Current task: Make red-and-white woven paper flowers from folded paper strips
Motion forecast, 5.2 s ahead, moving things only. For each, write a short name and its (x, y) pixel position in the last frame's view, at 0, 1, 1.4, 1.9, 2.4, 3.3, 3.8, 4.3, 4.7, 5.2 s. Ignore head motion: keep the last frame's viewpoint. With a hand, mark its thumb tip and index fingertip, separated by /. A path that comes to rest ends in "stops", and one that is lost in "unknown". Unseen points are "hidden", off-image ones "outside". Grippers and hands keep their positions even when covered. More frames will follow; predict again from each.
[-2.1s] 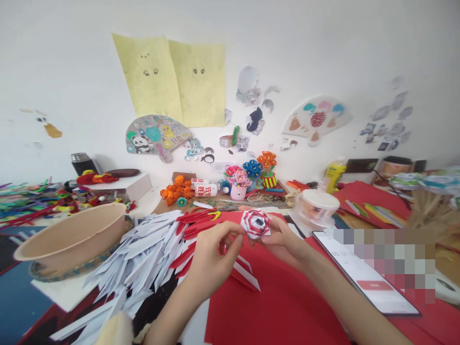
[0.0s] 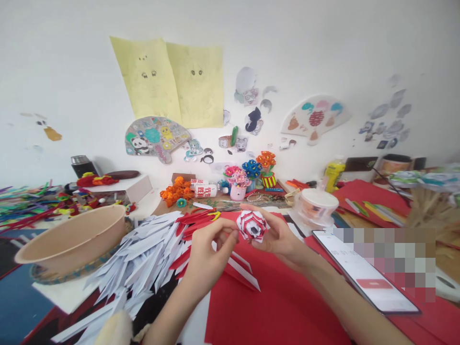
red-and-white paper flower: (252, 226) (244, 224) (241, 219) (247, 220) (250, 224) (254, 228) (255, 229) (256, 227) (256, 227) (258, 223)
folded white paper strip: (244, 274) (244, 274) (244, 274) (244, 274) (244, 274) (244, 274) (244, 274) (244, 274) (247, 273) (251, 268)
left hand: (237, 233)/(240, 236) (239, 233)/(240, 220) (235, 226)/(230, 216) (238, 229)/(237, 217) (240, 229)/(237, 220) (242, 234)/(239, 230) (239, 234)/(238, 231) (230, 225)/(231, 229) (230, 260)/(233, 258) (231, 256)/(231, 265)
right hand: (253, 246)/(242, 204) (253, 216)/(235, 236) (253, 216)/(237, 232) (258, 215)/(240, 233) (261, 213)/(240, 235) (263, 214)/(244, 235) (263, 212)/(245, 240) (264, 212)/(249, 240) (265, 211)/(257, 243) (270, 208)/(255, 237)

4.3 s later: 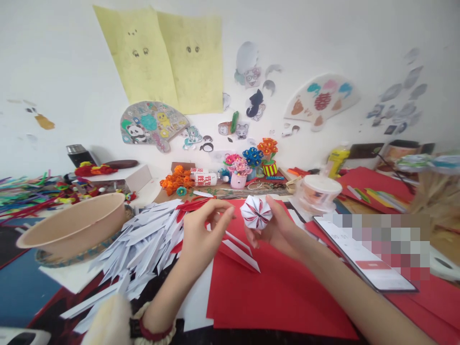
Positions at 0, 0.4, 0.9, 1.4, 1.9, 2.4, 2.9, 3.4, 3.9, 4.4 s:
folded white paper strip: (241, 254) (246, 256) (250, 251) (250, 246) (246, 244) (247, 243) (245, 244) (250, 244) (250, 246) (255, 263)
folded white paper strip: (239, 242) (239, 242) (239, 239) (239, 235) (243, 230) stops
left hand: (229, 210)/(230, 214) (229, 244)/(232, 243) (230, 241)/(230, 249) (229, 241)/(233, 241) (228, 241)/(234, 239) (230, 250)/(226, 252) (232, 237)/(227, 240) (233, 247)/(234, 247) (230, 246)/(236, 247) (229, 246)/(245, 248)
right hand: (264, 196)/(248, 224) (266, 196)/(256, 227) (270, 192)/(254, 222) (266, 194)/(253, 223) (266, 195)/(252, 223) (269, 193)/(254, 222) (274, 193)/(257, 222) (276, 192)/(257, 223) (277, 194)/(258, 226) (275, 195)/(259, 231)

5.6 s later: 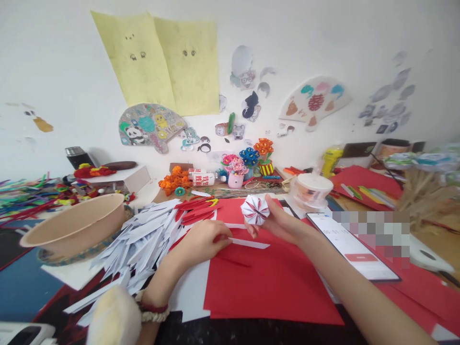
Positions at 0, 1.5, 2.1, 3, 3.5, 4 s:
red-and-white paper flower: (255, 210) (258, 203) (259, 200) (265, 192) stops
folded white paper strip: (249, 243) (263, 242) stops
folded red paper strip: (234, 262) (237, 235) (240, 236) (244, 237) stops
folded red paper strip: hidden hidden hidden (270, 254) (263, 246) (257, 240)
left hand: (229, 241)/(230, 245) (225, 236)/(221, 241) (242, 237)/(241, 248) (258, 258)/(255, 265) (241, 237)/(245, 233) (245, 242)/(246, 244)
right hand: (269, 193)/(255, 228) (268, 193)/(259, 216) (269, 188)/(260, 213) (275, 181)/(262, 201) (273, 182)/(260, 202) (273, 184)/(260, 204)

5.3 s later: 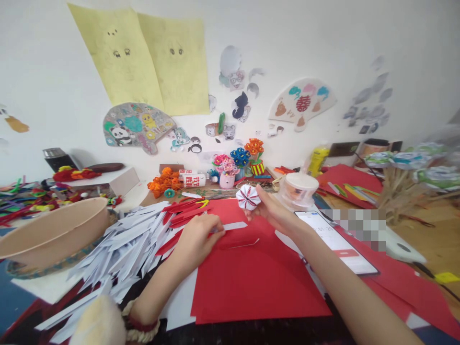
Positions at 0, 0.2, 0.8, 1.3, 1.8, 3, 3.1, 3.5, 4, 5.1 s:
folded white paper strip: (234, 226) (234, 230) (233, 234) (230, 236) (230, 235) (248, 242) (245, 243) (244, 240) (242, 240) (251, 243)
left hand: (221, 231)/(219, 237) (219, 235)/(219, 241) (214, 237)/(230, 236) (221, 234)/(223, 237) (222, 239)/(219, 240) (236, 246)/(240, 250) (235, 247)/(244, 248) (235, 239)/(236, 238) (232, 241)/(230, 243) (234, 240)/(244, 248)

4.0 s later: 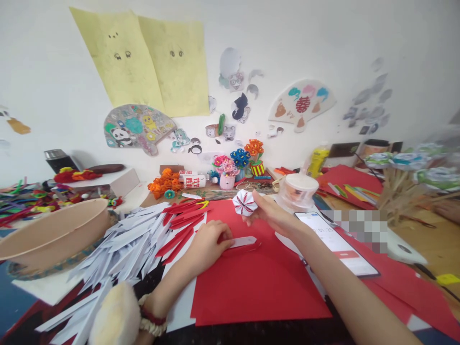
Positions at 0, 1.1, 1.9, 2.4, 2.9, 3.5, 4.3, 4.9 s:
folded white paper strip: (246, 249) (246, 249) (246, 249) (231, 233) hidden hidden (236, 204) (235, 205)
folded white paper strip: (242, 241) (249, 244) (230, 217) (236, 223) (245, 233) (243, 223) (237, 211) (230, 214)
folded red paper strip: hidden hidden hidden hidden hidden hidden (222, 230) (233, 215)
folded red paper strip: (245, 248) (245, 248) (245, 248) (231, 236) hidden hidden (239, 201) (235, 205)
left hand: (233, 242)/(230, 244) (234, 241)/(244, 249) (222, 224)/(226, 220) (222, 226)/(227, 221) (226, 231)/(234, 231) (226, 228)/(235, 227) (212, 230)/(212, 236) (226, 219)/(226, 227)
right hand: (253, 191)/(246, 215) (252, 189)/(243, 210) (245, 219)/(248, 215) (242, 243)/(248, 241) (258, 242)/(240, 228) (246, 226)/(234, 213) (235, 205)/(237, 216) (228, 214)/(228, 223)

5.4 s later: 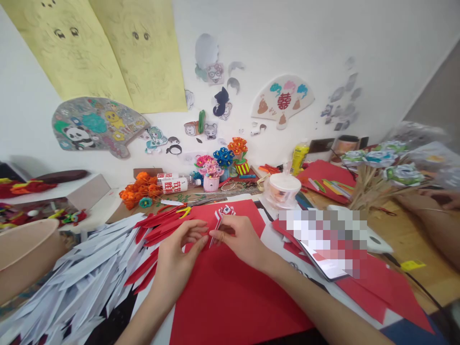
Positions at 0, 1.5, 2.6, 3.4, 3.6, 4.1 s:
red-and-white paper flower: (226, 212) (226, 214) (223, 213) (227, 230) stops
folded white paper strip: (216, 232) (196, 230) (195, 240) (205, 241) stops
folded white paper strip: (215, 230) (196, 228) (196, 235) (208, 236) stops
folded red paper strip: (216, 230) (196, 230) (197, 236) (203, 237) (205, 237) (209, 238)
folded red paper strip: (217, 232) (196, 231) (196, 240) (203, 241) (204, 241) (208, 242)
left hand: (206, 237)/(208, 231) (201, 230)/(194, 239) (204, 234)/(194, 252) (207, 238)/(203, 264) (208, 238)/(204, 262) (209, 244)/(212, 250)
right hand: (207, 232)/(218, 242) (228, 220)/(222, 205) (221, 223)/(219, 206) (209, 243)/(212, 237) (207, 246)/(213, 241) (210, 242)/(217, 239)

